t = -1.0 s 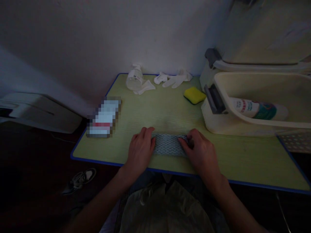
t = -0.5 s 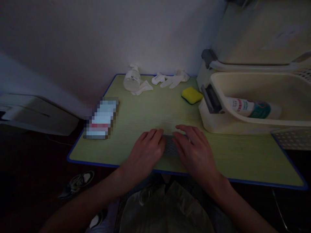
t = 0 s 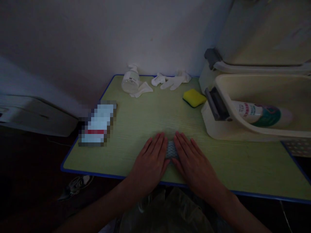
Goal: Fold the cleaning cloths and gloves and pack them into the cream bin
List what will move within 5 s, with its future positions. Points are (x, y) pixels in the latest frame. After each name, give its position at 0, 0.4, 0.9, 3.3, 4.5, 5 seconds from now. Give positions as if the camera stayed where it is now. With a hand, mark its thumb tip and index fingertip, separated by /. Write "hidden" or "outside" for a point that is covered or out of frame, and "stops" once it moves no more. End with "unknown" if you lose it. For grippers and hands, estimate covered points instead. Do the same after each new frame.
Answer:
blue-green patterned cleaning cloth: (171, 150) (171, 152) (171, 154) outside hidden (246, 133)
left hand: (167, 156)/(167, 139) (168, 157)/(168, 140) (167, 159)/(168, 140) outside/(276, 86) unknown
right hand: (173, 156)/(173, 138) (170, 159)/(172, 138) (168, 164)/(171, 139) unknown

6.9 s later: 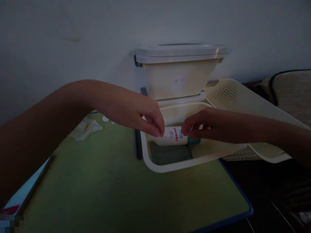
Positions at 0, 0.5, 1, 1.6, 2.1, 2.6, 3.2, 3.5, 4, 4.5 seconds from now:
yellow and green sponge: hidden (136, 128) (136, 128) (136, 128) (136, 128) (136, 128) (136, 128) (140, 129) (118, 133) (102, 139)
white spray nozzle with tube: (110, 115) (110, 115) (110, 115) (110, 115) (110, 115) (108, 117) (105, 121) stops
left hand: (163, 112)/(158, 125) (67, 76)/(87, 107) outside/(38, 132) (91, 124)/(100, 120) (119, 130)/(119, 120) (118, 130)/(119, 125) (128, 127)/(127, 116) (143, 137)/(147, 123) (123, 137)/(119, 130) (102, 139)/(109, 135)
right hand: (191, 133)/(184, 139) (174, 125)/(169, 130) (129, 117)/(129, 122) (91, 136)/(97, 137) (119, 145)/(119, 141) (119, 146)/(119, 138) (120, 146)/(119, 139) (119, 145)/(121, 138) (112, 155)/(105, 155) (117, 149)/(106, 144)

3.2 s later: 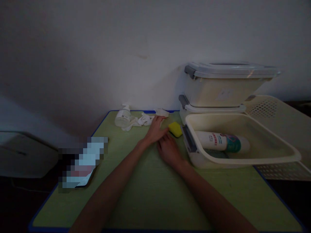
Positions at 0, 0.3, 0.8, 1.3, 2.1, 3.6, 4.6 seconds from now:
yellow and green sponge: (175, 129) (177, 130) (158, 131) (151, 132) (151, 132) (155, 136) (201, 109)
left hand: (166, 127)/(166, 118) (177, 138)/(182, 126) (160, 135)/(156, 129) (150, 132)/(151, 131) (152, 136)/(146, 130) (156, 142)/(153, 131) (193, 115)/(188, 106)
right hand: (159, 142)/(156, 136) (158, 141)/(157, 136) (153, 148)/(146, 147) (159, 144)/(150, 138) (158, 137)/(160, 133) (160, 135)/(160, 128) (157, 143)/(155, 142)

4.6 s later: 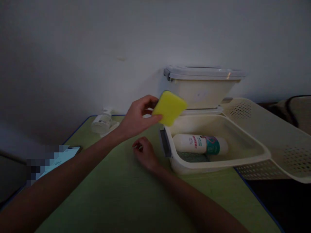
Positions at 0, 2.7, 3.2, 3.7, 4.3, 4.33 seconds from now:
yellow and green sponge: (169, 108) hidden (212, 134) (205, 133) stops
right hand: (137, 149)/(134, 147) (129, 152)/(128, 141) unknown

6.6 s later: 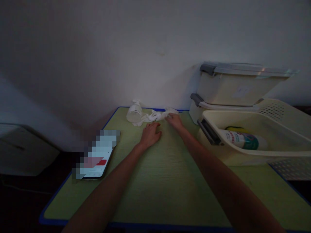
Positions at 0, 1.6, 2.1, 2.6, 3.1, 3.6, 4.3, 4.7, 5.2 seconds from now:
white rubber glove: (169, 113) (154, 141) (157, 149) (166, 157) (166, 152) (165, 147) (163, 137) (162, 135) (162, 131)
left hand: (160, 132)/(161, 126) (150, 135)/(147, 134) (152, 141)/(156, 122) (162, 145)/(163, 147) (170, 141)/(164, 131) (165, 126)/(164, 120) (160, 135)/(165, 131) (157, 169)/(163, 157) (158, 140)/(162, 141)
right hand: (162, 112)/(163, 110) (176, 145)/(175, 123) (184, 172)/(169, 173) (184, 153)/(176, 155) (173, 139)/(167, 128) (179, 142)/(174, 121) (181, 140)/(175, 129) (169, 166)/(169, 156) (174, 146)/(169, 145)

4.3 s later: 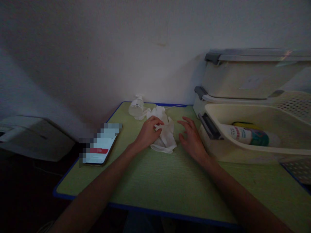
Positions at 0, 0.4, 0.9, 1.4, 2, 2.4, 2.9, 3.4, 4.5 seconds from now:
white rubber glove: (164, 131) (162, 129) (162, 125) (163, 114) (165, 122) (163, 90) (162, 146) (164, 158) (164, 157)
left hand: (160, 129)/(165, 125) (154, 160)/(161, 150) (156, 132)/(160, 134) (153, 101)/(151, 92) (156, 76)/(154, 64) (156, 73)/(155, 69) (149, 174)/(155, 178) (156, 152)/(159, 152) (152, 128)/(155, 123)
right hand: (181, 133)/(175, 122) (166, 158)/(168, 149) (172, 139)/(168, 138) (179, 101)/(171, 99) (188, 76)/(194, 72) (190, 80)/(191, 78) (184, 177)/(178, 182) (177, 150)/(172, 155) (178, 133)/(175, 128)

